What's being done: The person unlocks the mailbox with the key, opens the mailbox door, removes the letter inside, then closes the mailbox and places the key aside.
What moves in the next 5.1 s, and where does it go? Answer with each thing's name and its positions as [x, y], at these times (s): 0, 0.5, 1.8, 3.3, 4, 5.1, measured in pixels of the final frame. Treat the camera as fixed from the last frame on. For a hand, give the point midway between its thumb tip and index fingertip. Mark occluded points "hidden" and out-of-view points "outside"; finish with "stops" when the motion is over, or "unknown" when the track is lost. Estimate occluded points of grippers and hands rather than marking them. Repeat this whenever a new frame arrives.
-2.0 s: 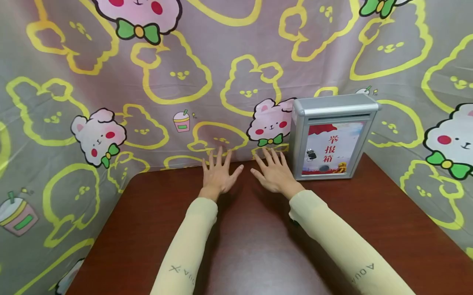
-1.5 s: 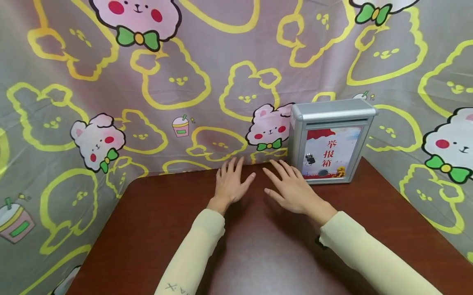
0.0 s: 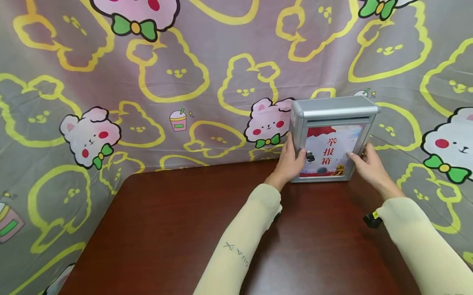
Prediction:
silver metal mailbox: [330, 140] [330, 141] [298, 135] [238, 149] [234, 155] [235, 157]
small black-headed keys: [310, 157] [309, 158] [277, 154] [221, 171] [218, 175] [220, 178]
right hand: [356, 145] [357, 146] [325, 144] [271, 153] [265, 158] [273, 163]

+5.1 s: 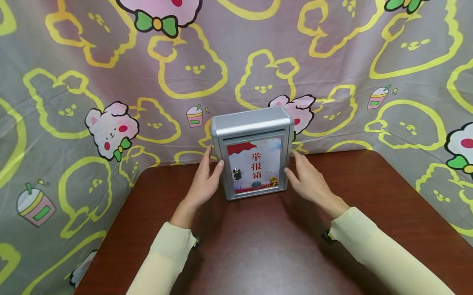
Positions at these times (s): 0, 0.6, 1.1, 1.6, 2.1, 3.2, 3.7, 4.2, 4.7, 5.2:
left hand: [216, 152] [227, 106] [229, 110] stops
right hand: [289, 160] [259, 177] [242, 177] [235, 174] [238, 180] [239, 180] [239, 180] [239, 181] [239, 182] [240, 184]

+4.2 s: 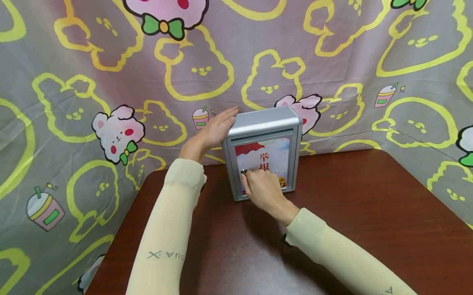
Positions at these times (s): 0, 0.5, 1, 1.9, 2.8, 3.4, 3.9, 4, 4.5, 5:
small black-headed keys: [245, 172] [245, 173] [246, 175] [248, 179] [253, 186] [258, 191] [262, 193] [263, 194] [271, 198] [278, 200]
right hand: [247, 182] [247, 183] [248, 186] [251, 189] [259, 197] [265, 201] [267, 204] [268, 204] [279, 207] [282, 209]

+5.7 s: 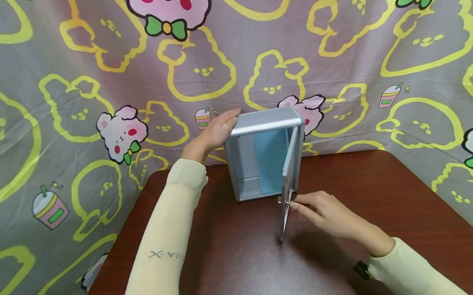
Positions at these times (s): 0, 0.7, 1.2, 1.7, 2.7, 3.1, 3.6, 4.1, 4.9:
small black-headed keys: [291, 203] [304, 205] [314, 205] hidden hidden hidden hidden hidden hidden
right hand: [292, 210] [306, 212] [316, 212] [320, 210] [331, 207] [334, 205] [336, 204] stops

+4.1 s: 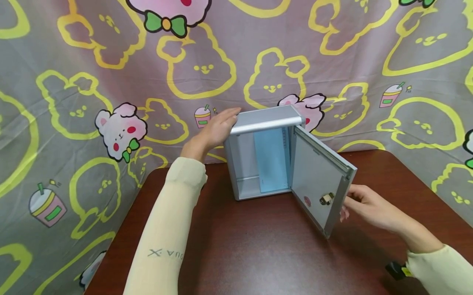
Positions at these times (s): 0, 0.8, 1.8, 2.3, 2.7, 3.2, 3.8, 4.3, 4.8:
right hand: [338, 203] [339, 202] [347, 197] stops

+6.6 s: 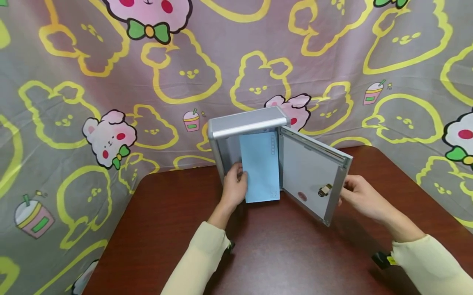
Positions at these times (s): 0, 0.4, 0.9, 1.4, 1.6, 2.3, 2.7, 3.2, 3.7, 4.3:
light blue envelope: [261, 167] [258, 175] [254, 187] [256, 202] [257, 216] [262, 236] stops
left hand: [246, 169] [242, 176] [239, 184] [244, 194] [248, 201] [254, 220] [254, 223] [254, 210] [226, 157] [226, 106]

